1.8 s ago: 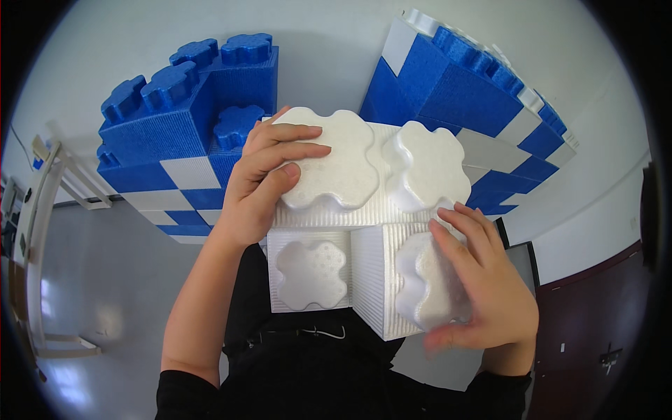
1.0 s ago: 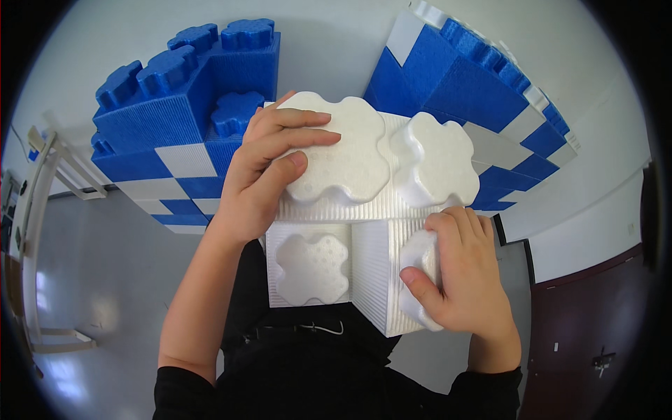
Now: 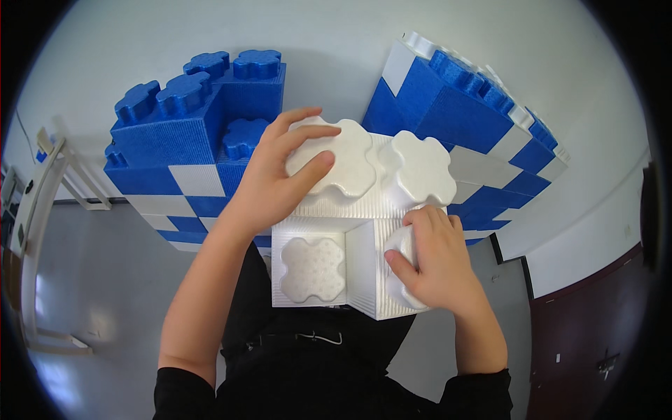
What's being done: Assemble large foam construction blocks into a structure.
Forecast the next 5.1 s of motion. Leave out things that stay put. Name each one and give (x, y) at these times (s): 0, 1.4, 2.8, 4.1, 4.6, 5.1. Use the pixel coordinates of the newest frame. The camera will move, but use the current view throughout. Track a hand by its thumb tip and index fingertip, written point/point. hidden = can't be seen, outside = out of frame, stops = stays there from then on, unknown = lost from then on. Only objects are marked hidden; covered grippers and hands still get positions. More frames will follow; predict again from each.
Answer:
small white single-stud foam block: (394, 265) (405, 276) stops
left hand: (329, 160)/(336, 137) (314, 176)/(336, 154) stops
right hand: (392, 257)/(409, 225) (461, 276)/(467, 299) (476, 283)/(475, 304) unknown

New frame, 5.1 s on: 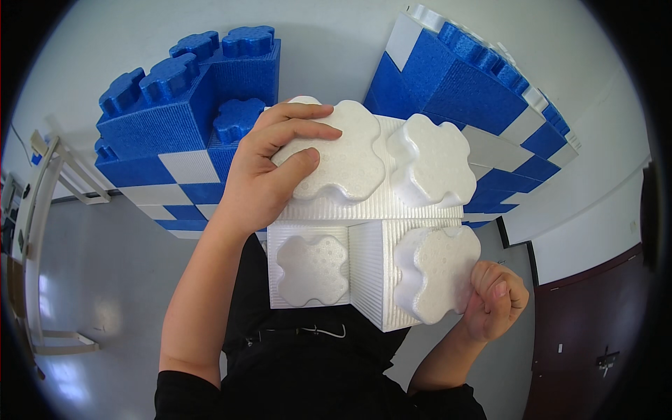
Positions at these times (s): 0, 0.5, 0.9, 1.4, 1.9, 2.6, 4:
small white single-stud foam block: (415, 273) (415, 273) (412, 274) (409, 275) (494, 314) (318, 298) (302, 293)
left hand: (309, 166)/(334, 137) (311, 164)/(336, 139) (313, 165)/(338, 140) (318, 162)/(342, 140) (313, 154)/(338, 131) (315, 158)/(339, 136) (324, 159)/(344, 143)
right hand: (495, 286)/(490, 306) (440, 310)/(432, 236) (437, 305)/(417, 236) (436, 309)/(425, 240) (551, 300)/(576, 238) (362, 339)/(307, 254) (317, 336)/(279, 247)

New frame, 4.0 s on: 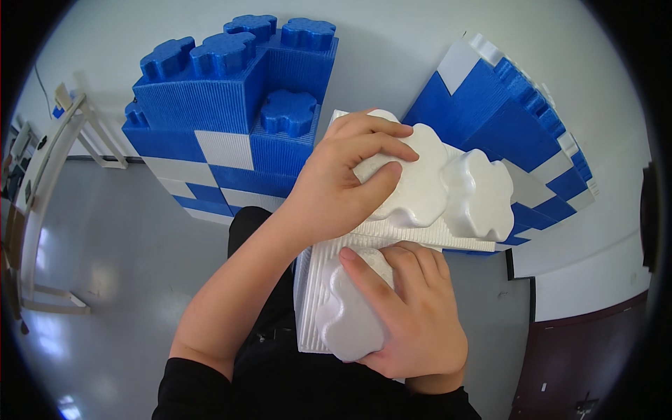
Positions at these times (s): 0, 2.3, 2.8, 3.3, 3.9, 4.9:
small white single-stud foam block: (349, 299) (347, 300) (348, 300) (347, 300) (347, 297) (453, 298)
left hand: (387, 172)/(409, 160) (383, 171)/(406, 161) (383, 170)/(406, 160) (382, 171)/(406, 160) (386, 170)/(410, 158) (374, 163)/(397, 154)
right hand: (348, 342)/(340, 252) (349, 343)/(340, 254) (349, 342)/(340, 254) (350, 341)/(365, 241) (372, 338)/(368, 239) (461, 337)/(492, 250)

